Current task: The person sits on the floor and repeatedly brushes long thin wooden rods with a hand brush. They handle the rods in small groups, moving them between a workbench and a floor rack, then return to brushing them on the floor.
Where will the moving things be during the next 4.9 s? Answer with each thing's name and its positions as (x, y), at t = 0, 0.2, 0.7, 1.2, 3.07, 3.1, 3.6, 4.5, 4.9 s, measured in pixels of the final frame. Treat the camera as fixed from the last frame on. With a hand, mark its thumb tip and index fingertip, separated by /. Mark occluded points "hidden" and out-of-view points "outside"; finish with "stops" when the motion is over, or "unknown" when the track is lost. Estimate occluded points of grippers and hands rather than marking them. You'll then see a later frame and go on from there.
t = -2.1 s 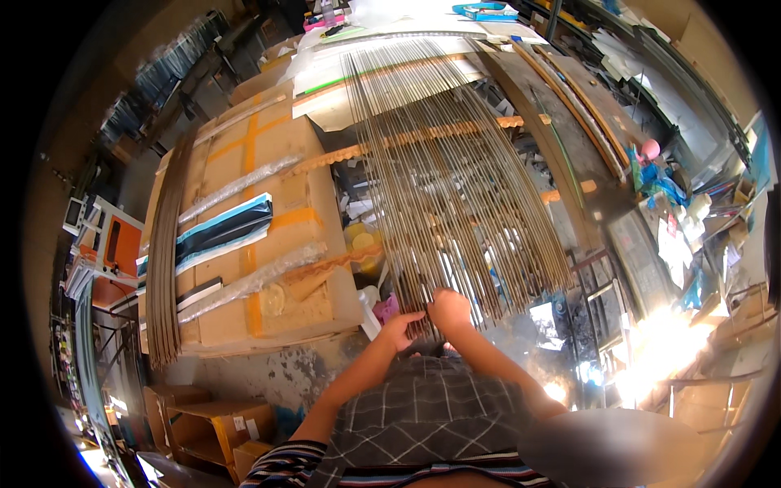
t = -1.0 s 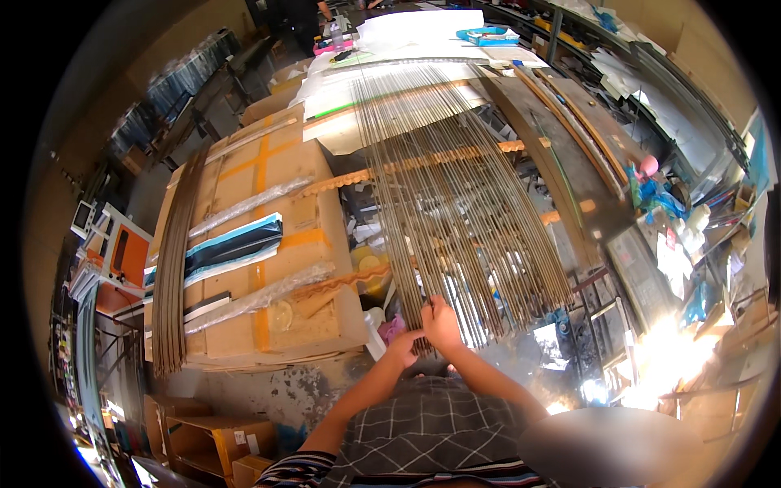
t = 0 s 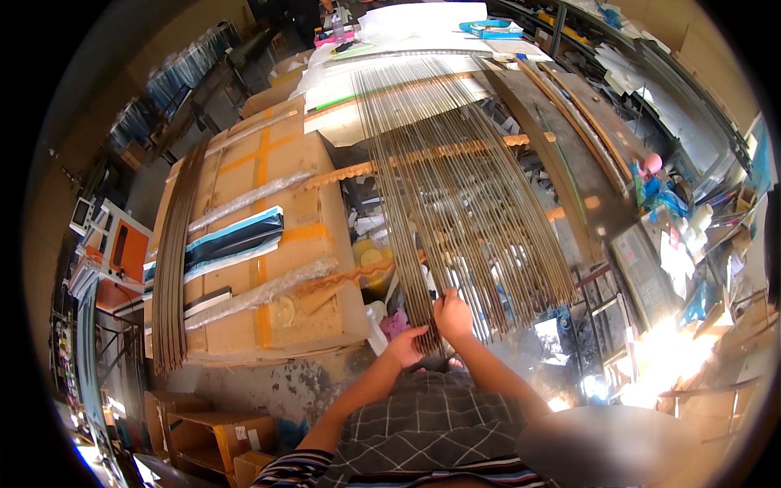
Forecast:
left hand: (423, 328)/(432, 324) (425, 326)/(431, 323) (428, 323)/(429, 319) (427, 323)/(428, 320) (421, 323)/(423, 320) (421, 322)/(423, 319) (425, 326)/(425, 321) (417, 328)/(423, 326) (360, 372)/(366, 371)
right hand: (440, 299)/(445, 298) (438, 303)/(448, 301) (440, 302)/(450, 303) (440, 301)/(448, 304) (430, 299)/(432, 302) (431, 299)/(433, 302) (435, 302)/(443, 305) (435, 300)/(444, 305) (412, 353)/(420, 354)

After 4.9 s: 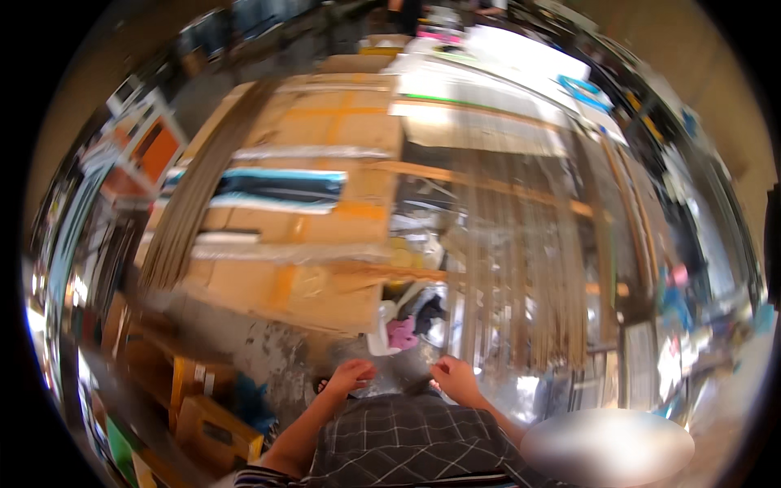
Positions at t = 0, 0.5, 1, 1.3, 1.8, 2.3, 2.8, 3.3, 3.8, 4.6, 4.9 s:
bundle of long thin brown rods: hidden hidden (216, 179) (217, 182) (220, 184) (217, 178) (206, 170) (212, 163) (295, 255) outside outside
left hand: (368, 364)/(371, 365) (222, 382)/(229, 380) (187, 359)/(194, 359) (175, 341)/(182, 342) (157, 299)/(162, 300) (156, 298)/(160, 300) (140, 275)/(139, 279) (225, 176)/(234, 184) (295, 291)/(280, 299) outside outside
right hand: (432, 367)/(437, 369) (251, 334)/(255, 338) (198, 256)/(201, 260) (193, 259)/(195, 262) (196, 261)/(198, 264) (195, 259)/(199, 264) (187, 250)/(185, 258) (184, 281)/(184, 297) (253, 421)/(260, 428) outside unknown

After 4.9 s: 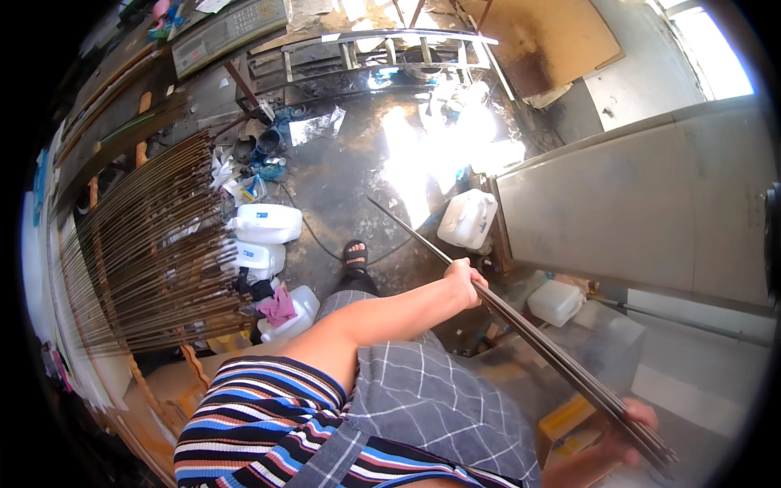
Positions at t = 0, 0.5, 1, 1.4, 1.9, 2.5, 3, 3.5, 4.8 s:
bundle of long thin brown rods: (449, 261) (406, 191) (422, 147) (572, 93) (450, 56) (416, 70) (378, 49) (411, 55) (361, 65)
left hand: (466, 258)/(465, 270) (431, 200)/(432, 206) (461, 168)/(459, 174) (579, 114)/(571, 123) (422, 89)/(413, 96) (361, 87)/(354, 89) (337, 62)/(334, 62) (305, 75)/(304, 72) (307, 74)/(303, 57)
right hand: (631, 460)/(628, 423) (592, 263)/(595, 248) (663, 131)/(643, 127) (592, 350)/(627, 328) (510, 194)/(520, 159) (476, 48)/(478, 48) (431, 40)/(441, 38) (412, 54)/(424, 52) unknown

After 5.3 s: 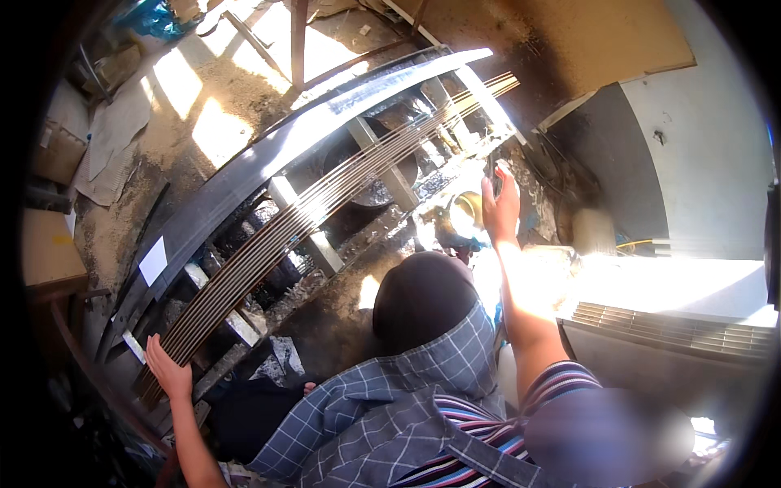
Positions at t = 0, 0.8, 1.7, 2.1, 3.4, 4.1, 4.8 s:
bundle of long thin brown rods: (330, 195) (331, 180) (323, 195) (262, 255) (261, 262) (345, 197) (289, 234)
paintbrush with blue handle and yellow band: (478, 217) (470, 218) (490, 210) (484, 221) (298, 216) (491, 91) (546, 120)
right hand: (480, 184)/(492, 171) (472, 224)/(481, 222) (498, 218)/(503, 211) (498, 227)/(496, 221) (316, 190)/(322, 186) (509, 77)/(509, 79) (564, 130)/(566, 126)

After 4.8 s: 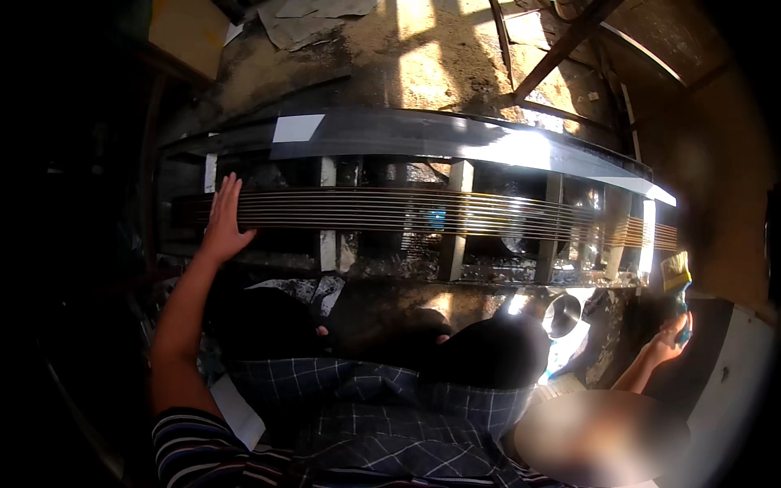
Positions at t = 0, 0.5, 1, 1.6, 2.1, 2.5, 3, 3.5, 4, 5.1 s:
bundle of long thin brown rods: (427, 210) (392, 205) (382, 207) (466, 215) (473, 210) (407, 205) (380, 204) (394, 204) (463, 214) (477, 199)
paintbrush with blue handle and yellow band: (679, 293) (324, 209) (416, 199) (638, 227) (685, 245) (670, 300) (284, 194) (459, 207) (644, 236) (566, 318)
left hand: (250, 227)/(240, 178) (260, 211)/(251, 180) (258, 211)/(251, 180) (244, 206)/(239, 181) (239, 212)/(233, 183) (250, 219)/(242, 177) (259, 205)/(255, 179) (254, 204)/(249, 180) (245, 198)/(241, 176) (233, 202)/(233, 169)
right hand: (684, 311)/(686, 308) (350, 204)/(357, 197) (435, 186)/(448, 186) (660, 225)/(660, 225) (691, 253)/(695, 253) (681, 324)/(682, 316) (295, 187)/(306, 182) (488, 200)/(495, 200) (664, 239)/(663, 237) (569, 321)/(574, 319)

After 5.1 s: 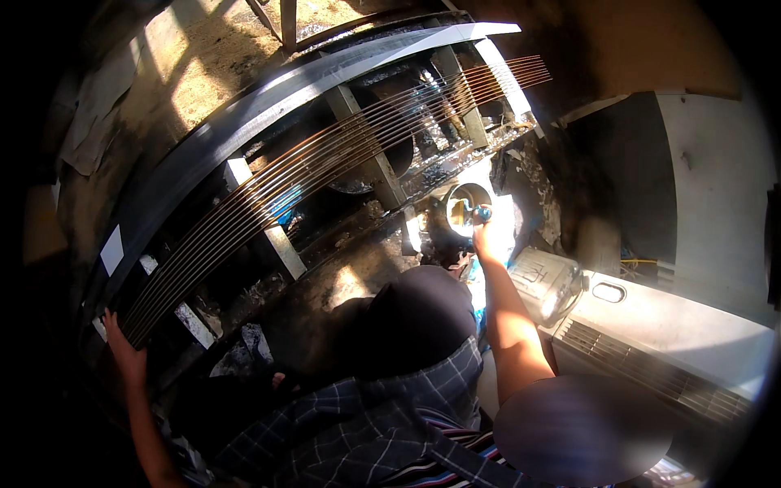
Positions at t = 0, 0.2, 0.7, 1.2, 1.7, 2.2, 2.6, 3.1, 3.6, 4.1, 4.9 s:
bundle of long thin brown rods: (311, 165) (305, 172) (214, 244) (213, 252) (211, 253) (239, 230) (290, 197) (323, 174) (294, 192) (204, 267) (199, 280)
paintbrush with blue handle and yellow band: (473, 212) (470, 219) (473, 261) (158, 309) (428, 131) (154, 310) (412, 113) (549, 71) (552, 126) (172, 324) (186, 303)
left hand: (131, 336)/(110, 313) (141, 347)/(111, 317) (141, 327)/(136, 325) (141, 332)/(132, 325) (140, 339)/(138, 333) (138, 337)/(134, 332) (132, 343)/(127, 340) (126, 348)/(119, 332) (138, 342)/(125, 325) (155, 355)/(151, 355) (150, 362)/(152, 360)
right hand: (478, 214)/(482, 208) (472, 234)/(468, 218) (524, 301)/(519, 278) (165, 295)/(170, 284) (475, 114)/(470, 118) (163, 291)/(168, 280) (445, 94)/(444, 102) (574, 65)/(574, 69) (587, 154)/(584, 146) (187, 318)/(189, 302) (197, 295)/(199, 281)

